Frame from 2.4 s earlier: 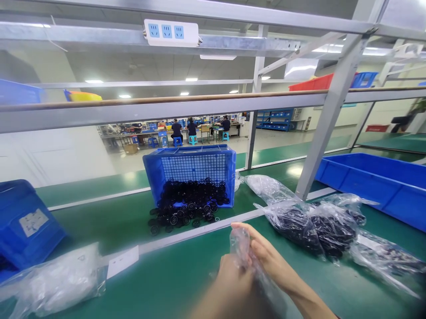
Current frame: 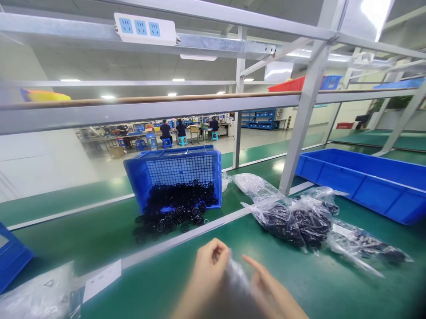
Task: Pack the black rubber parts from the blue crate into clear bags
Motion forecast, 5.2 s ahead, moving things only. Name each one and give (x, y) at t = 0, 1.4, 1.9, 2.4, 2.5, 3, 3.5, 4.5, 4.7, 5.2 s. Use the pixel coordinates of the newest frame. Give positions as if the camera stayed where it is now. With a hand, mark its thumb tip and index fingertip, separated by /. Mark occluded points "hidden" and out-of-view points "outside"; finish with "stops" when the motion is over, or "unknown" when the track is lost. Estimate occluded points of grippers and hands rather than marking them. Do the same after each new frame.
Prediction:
bunch of black rubber rings: hidden (195, 198) (194, 222) (194, 241) (198, 239) (201, 243) stops
black spoked rubber ring: hidden hidden hidden (179, 256) (178, 257) (181, 269) (185, 283) (194, 313) (194, 313) hidden
black spoked rubber ring: hidden hidden hidden hidden hidden hidden (199, 269) (205, 274) (207, 302) (206, 304)
black spoked rubber ring: hidden hidden hidden hidden hidden hidden (185, 258) (185, 258) (185, 258) (187, 287)
left hand: (229, 252)/(231, 260) (175, 248)/(177, 243) (172, 244)/(175, 241) (168, 242)/(172, 240) (167, 242)/(172, 241) (166, 243)/(171, 242) stops
right hand: (248, 289)/(237, 269) (183, 192)/(184, 191) (184, 219)/(182, 216) (190, 240)/(188, 241) (186, 254)/(184, 252) (183, 260)/(182, 266) (191, 308)/(189, 309) (209, 282)/(204, 271) (215, 313)/(206, 300) (200, 285)/(195, 289)

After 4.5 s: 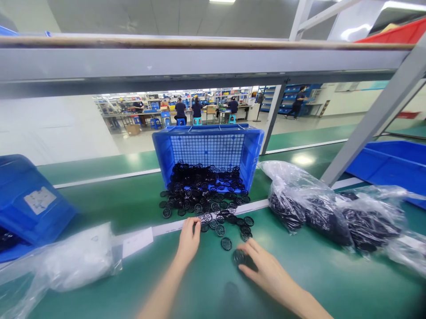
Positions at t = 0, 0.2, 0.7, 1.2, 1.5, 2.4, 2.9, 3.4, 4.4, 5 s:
black spoked rubber ring: (240, 258) (244, 286) (243, 287) (242, 288) (242, 288) hidden hidden hidden hidden hidden
black spoked rubber ring: (226, 244) (226, 244) (229, 270) (232, 277) (232, 277) (232, 277) hidden hidden hidden hidden
black spoked rubber ring: (220, 230) (220, 230) (220, 230) (221, 229) (233, 254) hidden hidden hidden hidden hidden
black spoked rubber ring: hidden hidden hidden hidden (255, 230) (255, 230) (258, 230) (258, 275) (270, 278) (270, 278)
black spoked rubber ring: hidden hidden hidden hidden (250, 220) (250, 220) (250, 220) (250, 220) (244, 224) (257, 262)
left hand: (198, 223)/(202, 224) (199, 223)/(202, 223) (199, 223)/(203, 224) (198, 222)/(202, 223) (201, 227)/(206, 226) (232, 249)/(236, 256) (233, 252)/(237, 258) (233, 251)/(237, 258) (233, 249)/(237, 257) (233, 248)/(236, 257)
right hand: (245, 266)/(238, 255) (253, 297)/(243, 283) (235, 268)/(230, 270) (224, 232)/(221, 230) (235, 250)/(234, 252) (255, 250)/(250, 240) (261, 236)/(258, 232) (259, 256)/(258, 261) (245, 228)/(243, 224) (240, 227)/(236, 224)

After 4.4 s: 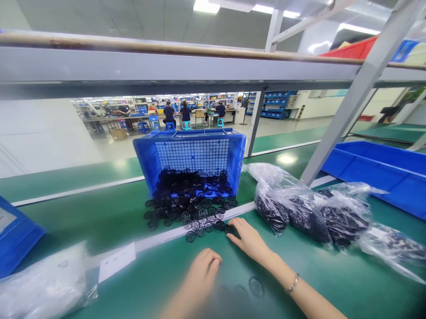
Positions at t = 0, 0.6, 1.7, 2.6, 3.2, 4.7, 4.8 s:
black spoked rubber ring: (230, 229) (242, 272) (242, 272) (242, 272) hidden hidden hidden
black spoked rubber ring: hidden (219, 225) (227, 285) (227, 285) hidden hidden hidden
black spoked rubber ring: hidden hidden (208, 227) (209, 228) (223, 266) hidden hidden
black spoked rubber ring: hidden hidden (189, 236) (189, 236) (189, 236) (192, 268) (191, 270)
left hand: (219, 258)/(224, 266) (219, 257)/(223, 266) (212, 251)/(219, 261) (202, 243)/(208, 252) (195, 240)/(202, 246) (168, 235)/(177, 235) (168, 235)/(177, 234)
right hand: (232, 234)/(230, 230) (227, 233)/(223, 230) (222, 234)/(219, 233) (211, 232)/(207, 230) (224, 260)/(224, 264) (193, 265)/(191, 264) (195, 249)/(192, 248)

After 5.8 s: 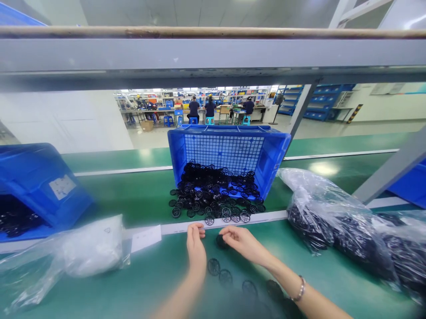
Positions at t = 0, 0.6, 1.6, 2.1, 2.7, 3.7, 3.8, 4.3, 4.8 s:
black spoked rubber ring: (222, 241) (213, 270) hidden hidden hidden hidden hidden hidden hidden
black spoked rubber ring: hidden (226, 215) (229, 270) (230, 283) hidden hidden hidden hidden hidden
black spoked rubber ring: hidden hidden (235, 216) (235, 212) (243, 275) hidden hidden hidden hidden
black spoked rubber ring: hidden hidden hidden hidden (246, 217) (251, 264) (256, 286) (256, 289) (256, 289)
left hand: (194, 226)/(201, 228) (185, 220)/(192, 221) (190, 219)/(197, 223) (191, 219)/(198, 222) (239, 265)/(249, 273) (238, 258)/(243, 269) (238, 258)/(242, 269) (238, 255)/(242, 268) (236, 251)/(241, 264)
right hand: (224, 236)/(220, 237) (211, 284)/(206, 273) (231, 264)/(229, 263) (235, 220)/(231, 219) (247, 272)/(246, 280) (252, 261)/(249, 261) (256, 275)/(253, 274) (245, 213)/(244, 207) (246, 222)/(243, 214)

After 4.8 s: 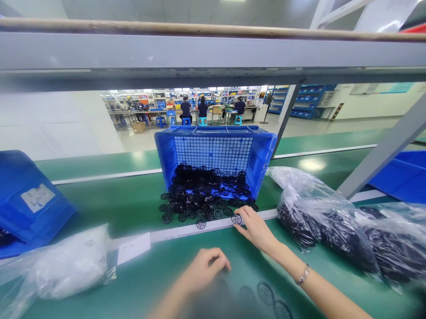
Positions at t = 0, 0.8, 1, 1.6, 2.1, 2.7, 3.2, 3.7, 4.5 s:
black spoked rubber ring: (236, 219) (232, 276) (232, 276) hidden hidden hidden hidden hidden hidden
black spoked rubber ring: (201, 223) (200, 222) (200, 221) (213, 275) (213, 285) hidden hidden hidden hidden
black spoked rubber ring: hidden hidden hidden hidden (212, 215) (217, 244) (226, 278) stops
black spoked rubber ring: hidden hidden hidden hidden hidden hidden (217, 215) (235, 252) (244, 280)
left hand: (226, 256)/(231, 269) (183, 224)/(190, 236) (181, 224)/(188, 236) (183, 224)/(190, 237) stops
right hand: (237, 224)/(234, 215) (204, 226)/(201, 220) (201, 226)/(199, 227) (214, 264)/(210, 273) (209, 216)/(211, 212) (217, 241)/(216, 243) (217, 218)/(216, 214) (234, 240)/(234, 246) (246, 210)/(245, 208)

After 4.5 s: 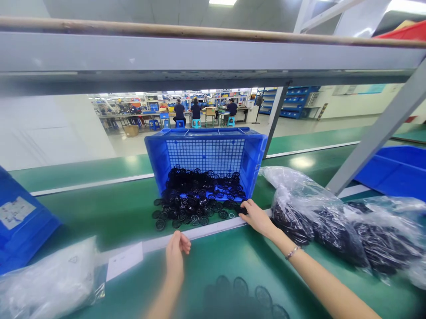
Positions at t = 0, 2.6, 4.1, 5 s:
bunch of black rubber rings: hidden hidden (236, 192) (238, 211)
left hand: (180, 231)/(187, 244) (177, 232)/(176, 232) (184, 231)/(185, 244) (183, 231)/(189, 245)
right hand: (241, 212)/(240, 210) (262, 242)/(255, 246) unknown

